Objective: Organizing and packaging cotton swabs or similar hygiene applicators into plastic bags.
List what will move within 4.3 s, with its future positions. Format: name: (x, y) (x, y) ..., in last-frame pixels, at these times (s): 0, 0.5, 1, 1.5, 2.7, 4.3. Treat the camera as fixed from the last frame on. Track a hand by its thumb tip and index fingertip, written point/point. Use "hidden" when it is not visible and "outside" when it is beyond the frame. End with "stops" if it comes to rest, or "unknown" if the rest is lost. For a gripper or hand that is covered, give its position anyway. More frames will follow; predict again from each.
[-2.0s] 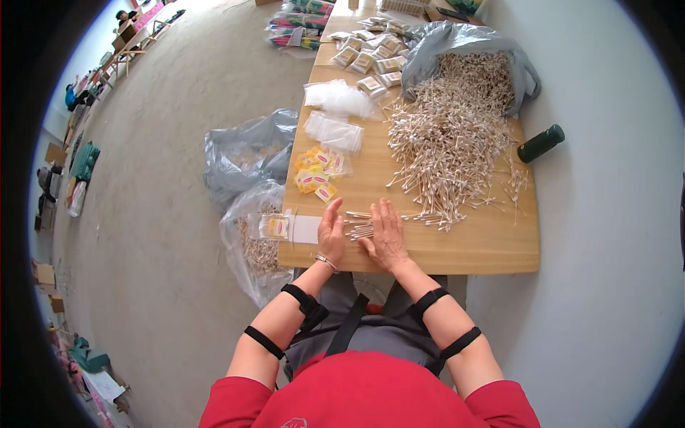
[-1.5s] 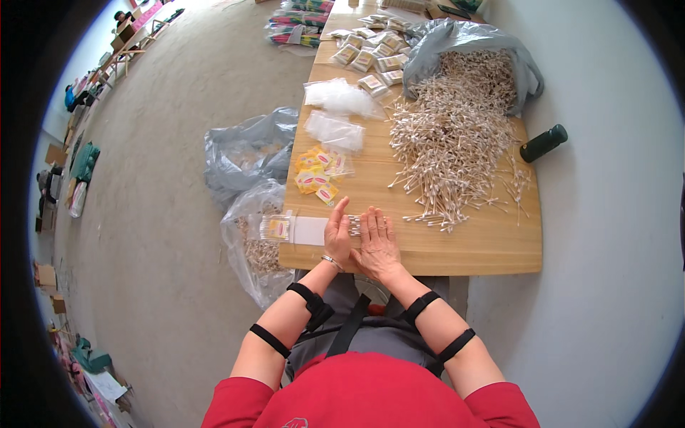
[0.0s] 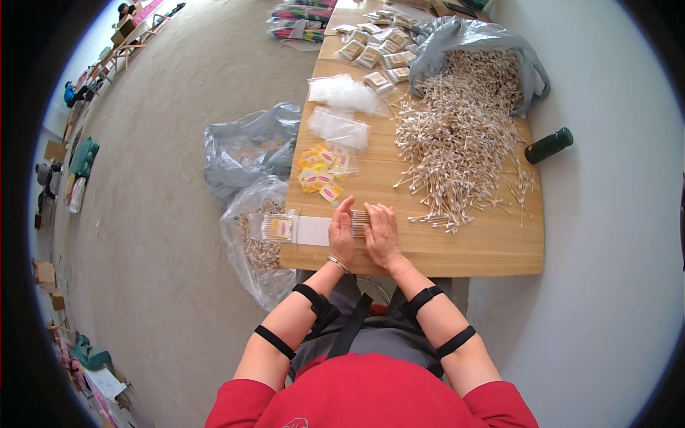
left hand: (344, 212)/(349, 198) (337, 209)/(344, 193) (337, 208)/(348, 194) (335, 208)/(345, 195) (341, 210)/(351, 197) (369, 268)/(366, 235)

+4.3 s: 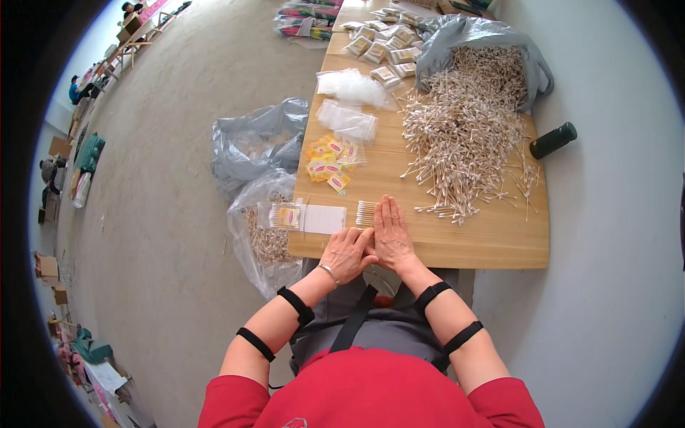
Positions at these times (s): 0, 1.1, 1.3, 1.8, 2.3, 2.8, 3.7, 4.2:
left hand: (375, 258)/(373, 225) (379, 250)/(369, 218) (381, 246)/(369, 215) (381, 239)/(367, 211) (374, 233)/(367, 208) (365, 232)/(367, 204) (358, 197)/(359, 188) (342, 207)/(349, 195)

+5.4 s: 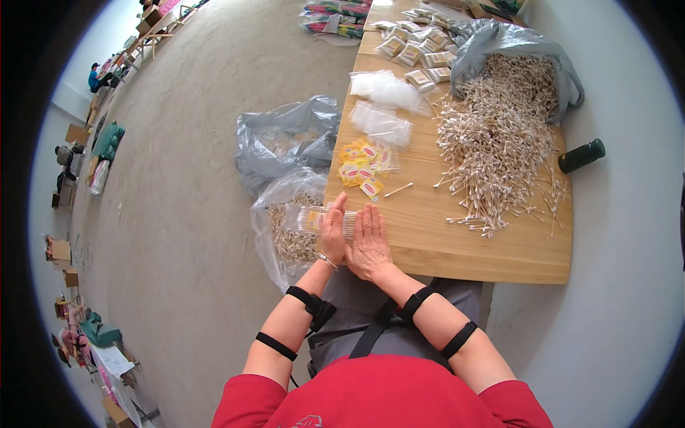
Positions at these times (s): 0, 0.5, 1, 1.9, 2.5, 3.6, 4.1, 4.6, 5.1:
bunch of cotton swabs: (350, 224) (344, 222) (334, 222) hidden hidden hidden hidden hidden hidden
single cotton swab: (399, 189) (399, 189) (399, 189) (399, 189) (399, 189) (412, 228) (413, 232) stops
left hand: (338, 208)/(345, 195) (310, 206)/(297, 191) (307, 204)/(320, 204) (290, 204)/(313, 195) (302, 204)/(316, 197) (407, 230)/(408, 228) (413, 237)/(413, 234) (411, 232)/(411, 228) (406, 216)/(406, 212)
right hand: (345, 245)/(362, 210) (336, 244)/(359, 208) (324, 244)/(346, 208) (327, 213)/(346, 188) (313, 216)/(330, 190) (433, 230)/(436, 222) (423, 222)/(430, 208) (459, 214)/(459, 200) (452, 210)/(455, 198)

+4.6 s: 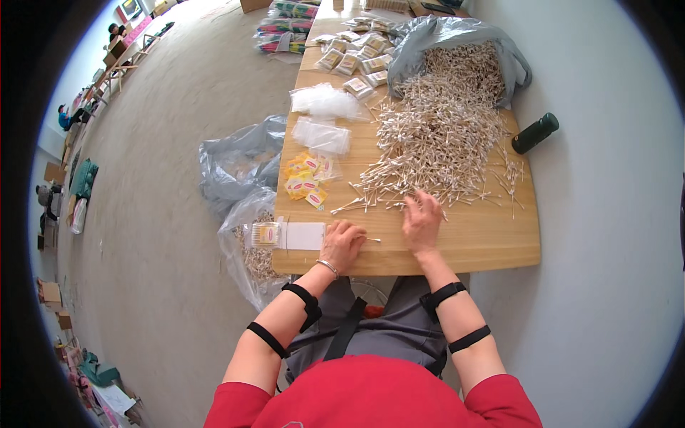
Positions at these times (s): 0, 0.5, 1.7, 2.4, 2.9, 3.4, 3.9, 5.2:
bunch of cotton swabs: hidden (366, 217) (367, 225) (370, 231) (355, 226) (357, 233) (355, 233) (358, 227)
left hand: (363, 235)/(363, 231) (357, 220)/(357, 216) (364, 237)/(360, 220) (365, 236)/(366, 221) (340, 221)/(342, 205) (336, 220)/(338, 204) (334, 216)/(336, 203) (338, 222)/(337, 209)
right hand: (409, 211)/(407, 197) (403, 208)/(404, 196) (373, 226)/(374, 223) (384, 226)/(380, 215) (349, 242)/(361, 206) (353, 252)/(353, 220) (359, 234)/(359, 226) (365, 236)/(377, 207)

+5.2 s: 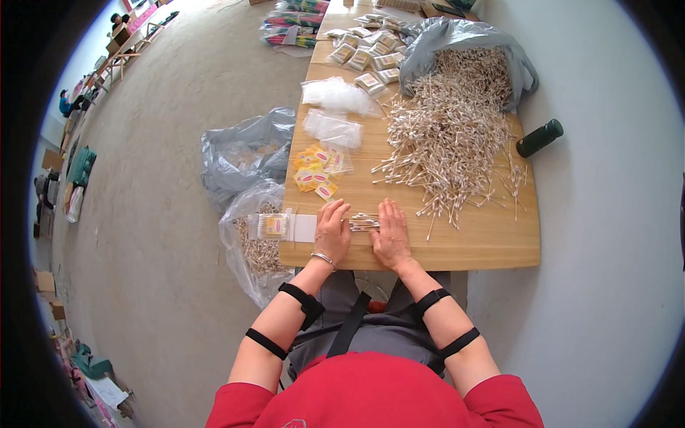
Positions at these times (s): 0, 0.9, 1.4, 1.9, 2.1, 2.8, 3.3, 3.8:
left hand: (345, 217)/(344, 204) (358, 213)/(363, 205) (345, 210)/(348, 197) (336, 207)/(340, 196) (334, 206)/(340, 194) (344, 207)/(350, 195) (363, 239)/(362, 217) (357, 227)/(354, 209)
right hand: (370, 232)/(384, 203) (385, 216)/(388, 194) (383, 210)/(383, 193) (365, 222)/(363, 204) (363, 224)/(367, 200) (347, 247)/(361, 212) (425, 223)/(436, 214) (373, 210)/(366, 201)

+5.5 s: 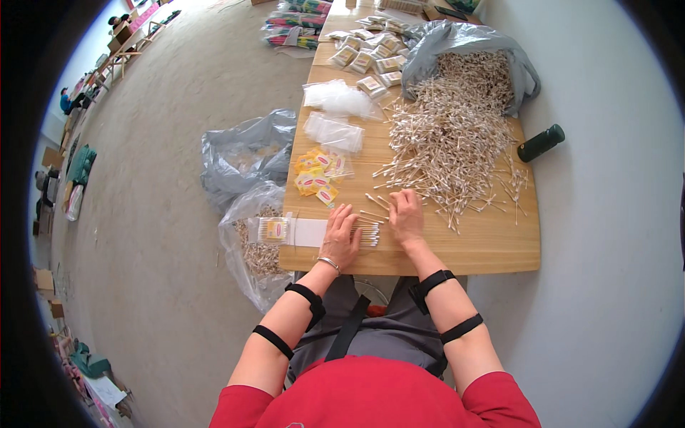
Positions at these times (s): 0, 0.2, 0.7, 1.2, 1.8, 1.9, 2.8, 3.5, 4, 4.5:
bunch of cotton swabs: (364, 232) (363, 232) (361, 234) (357, 232) (356, 237) (355, 238) (354, 232) (352, 231) (354, 234) (348, 235)
left hand: (358, 230)/(356, 215) (355, 230)/(354, 212) (338, 220)/(340, 201) (337, 217)/(339, 203) (343, 219)/(347, 205) (342, 219)/(346, 205) (335, 218)/(342, 204) (330, 217)/(341, 203) unknown
right hand: (388, 204)/(389, 201) (380, 215)/(378, 212) (386, 222)/(382, 214) (374, 220)/(371, 215) (360, 235)/(364, 212) (359, 238)/(364, 214) (360, 226)/(371, 202) (353, 244)/(363, 212) (368, 227)/(365, 211) (347, 251)/(355, 218)

